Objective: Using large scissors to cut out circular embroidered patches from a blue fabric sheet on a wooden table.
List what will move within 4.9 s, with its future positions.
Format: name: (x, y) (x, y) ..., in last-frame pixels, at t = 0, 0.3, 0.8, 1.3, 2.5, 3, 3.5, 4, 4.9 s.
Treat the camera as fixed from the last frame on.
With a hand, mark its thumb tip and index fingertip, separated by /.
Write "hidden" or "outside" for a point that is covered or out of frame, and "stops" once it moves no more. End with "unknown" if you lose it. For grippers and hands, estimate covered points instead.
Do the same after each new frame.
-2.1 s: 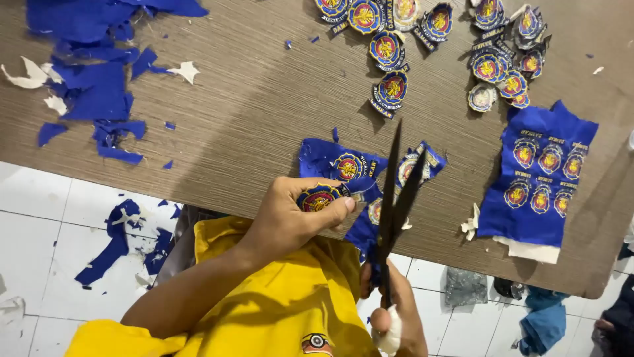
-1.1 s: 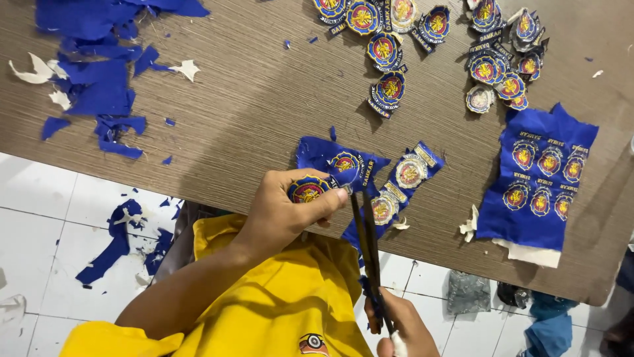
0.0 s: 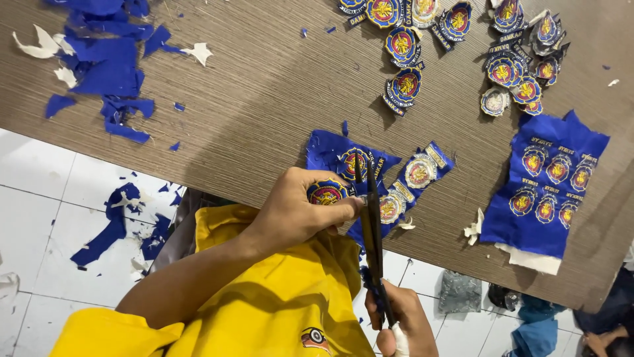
large black scissors: (374, 248) (373, 248) (372, 248) (388, 231) (415, 244) (405, 244) (413, 247) (406, 248) (406, 247)
round embroidered patch: (328, 193) (326, 193) (324, 192) (337, 199) (330, 184) (333, 183) (335, 180) (327, 181) (323, 184)
left hand: (362, 202)/(346, 214) (358, 203)/(343, 215) (356, 199)/(338, 214) (333, 198)/(372, 184) (346, 174)/(357, 175) (345, 174)/(357, 170) (350, 176)/(361, 167) (348, 182)/(354, 149) (346, 187)/(333, 127)
right hand: (389, 331)/(369, 315) (383, 330)/(369, 314) (378, 324)/(373, 315) (385, 300)/(376, 299) (376, 279)/(414, 295) (378, 280)/(417, 307) (384, 281)/(413, 302) (380, 279)/(422, 305) (382, 273)/(420, 301)

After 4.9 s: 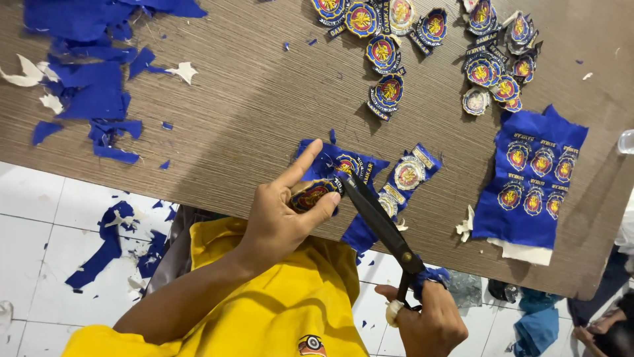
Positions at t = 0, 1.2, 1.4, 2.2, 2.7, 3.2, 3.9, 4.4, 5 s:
large black scissors: (400, 250) (479, 218) (463, 205) (377, 259) (377, 255) (436, 252) (469, 222) (440, 210) (449, 212)
round embroidered patch: (314, 195) (344, 239) (337, 224) (299, 185) (299, 186) (317, 184) (357, 243) (349, 246) (336, 227)
left hand: (336, 197)/(320, 140) (331, 219)/(338, 187) (355, 232)/(346, 173) (320, 181)/(284, 156) (311, 180)/(271, 158) (330, 194)/(300, 158) (351, 212)/(353, 211) (371, 236)/(374, 230) (348, 229)/(357, 205)
right hand: (378, 277)/(417, 303) (372, 249)/(392, 258) (372, 238)/(385, 248) (349, 309)/(387, 316) (353, 295)/(392, 313) (387, 296)/(390, 290) (378, 252)/(391, 259) (359, 252)/(377, 254) (380, 248)/(380, 250)

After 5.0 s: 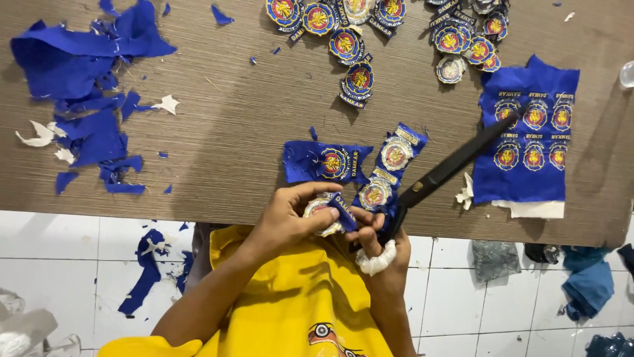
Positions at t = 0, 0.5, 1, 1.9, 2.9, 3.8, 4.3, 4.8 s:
large black scissors: (431, 180) (428, 168) (429, 163) (371, 246) (367, 244) (367, 243) stops
round embroidered patch: (327, 214) (329, 223) (329, 209) (308, 182) (308, 185) (309, 186) (316, 192) (317, 193)
left hand: (337, 213)/(342, 190) (342, 206)/(341, 209) (344, 208)/(334, 197) (338, 180)/(323, 162) (338, 186)/(311, 163) (338, 185)/(313, 159) (345, 195)/(314, 167) (347, 194)/(313, 167)
right hand: (372, 226)/(374, 228) (360, 219)/(376, 226) (365, 205)/(381, 211) (405, 314)/(371, 307) (393, 313)/(377, 306) (391, 311)/(377, 305) (391, 316)/(373, 299) (387, 307)/(378, 301)

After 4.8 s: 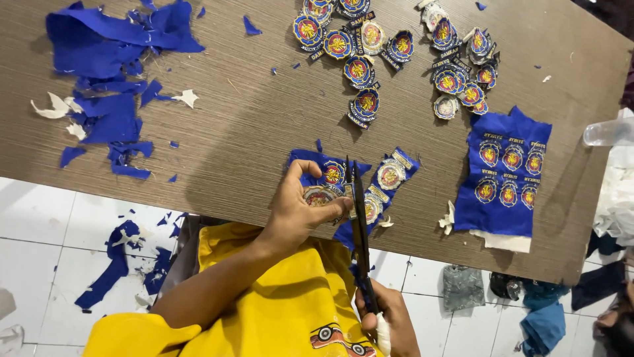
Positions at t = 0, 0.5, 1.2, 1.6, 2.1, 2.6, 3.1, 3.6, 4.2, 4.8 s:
large black scissors: (362, 250) (361, 249) (361, 252) (361, 253) (369, 241) (369, 239) (368, 239) (360, 252) (355, 244) (356, 245)
round embroidered patch: (321, 199) (321, 201) (326, 213) (326, 215) (323, 211) (318, 175) (313, 188) (326, 191) (326, 200) (329, 201)
left hand: (349, 204)/(320, 176) (350, 200)/(341, 189) (351, 211)/(351, 208) (349, 212)/(350, 208) (341, 216)/(331, 192) (336, 198)/(322, 176) (324, 193)/(337, 173) (332, 196)/(313, 144) (331, 196)/(323, 187) (335, 198)/(322, 192)
right hand: (373, 312)/(361, 309) (377, 316)/(361, 311) (375, 323)/(360, 312) (377, 323)/(362, 314) (369, 299)/(366, 305) (363, 285)/(358, 297) (361, 282)/(354, 293) (377, 321)/(347, 305) (366, 315)/(347, 302) (367, 314)/(350, 306)

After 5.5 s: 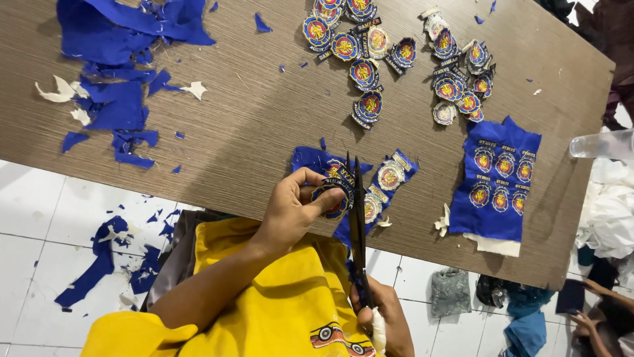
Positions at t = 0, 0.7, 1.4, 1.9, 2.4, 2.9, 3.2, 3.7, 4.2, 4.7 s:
large black scissors: (358, 245) (358, 245) (368, 246) (364, 258) (367, 254) (367, 252) (412, 229) (388, 199) (468, 202) (394, 228)
round embroidered patch: (333, 196) (330, 195) (326, 193) (328, 194) (329, 198) (324, 195) (327, 199) (337, 207) (342, 215) (326, 196)
left hand: (340, 192)/(325, 189) (341, 192)/(328, 187) (337, 186)/(323, 185) (341, 189)/(330, 183) (346, 201)/(338, 178) (344, 202)/(341, 186) (345, 207)/(349, 182) (342, 213)/(354, 186) (344, 220)/(367, 195) (341, 202)/(343, 175)
right hand: (372, 312)/(354, 305) (366, 310)/(354, 305) (383, 311)/(343, 293) (383, 326)/(356, 287) (388, 325)/(358, 292) (388, 322)/(357, 314) (374, 277)/(375, 270) (352, 224)/(369, 226) (389, 234)/(394, 238) (403, 300)/(368, 275)

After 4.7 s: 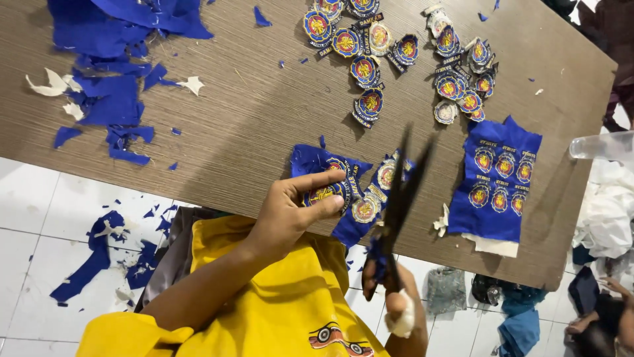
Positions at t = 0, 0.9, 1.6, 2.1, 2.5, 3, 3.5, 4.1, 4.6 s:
large black scissors: (393, 228) (446, 191) (384, 216) (378, 238) (385, 236) (385, 232) (403, 230) (481, 199) (483, 202)
round embroidered patch: (326, 195) (339, 216) (325, 189) (319, 178) (309, 182) (318, 192) (327, 190) (362, 219) (354, 211)
left hand: (341, 202)/(343, 174) (356, 225)/(359, 196) (342, 200)/(344, 168) (331, 177)/(332, 171) (330, 181)/(330, 171) (323, 189)/(329, 169) (327, 188)/(337, 170) (359, 235)/(365, 227) (343, 217)/(346, 197)
right hand: (403, 301)/(366, 275) (360, 231)/(377, 232) (364, 292)/(362, 275) (357, 287)/(394, 287) (364, 279)/(404, 288) (363, 278)/(403, 283) (366, 273)/(384, 275) (385, 240)/(397, 241) (397, 231)/(402, 235)

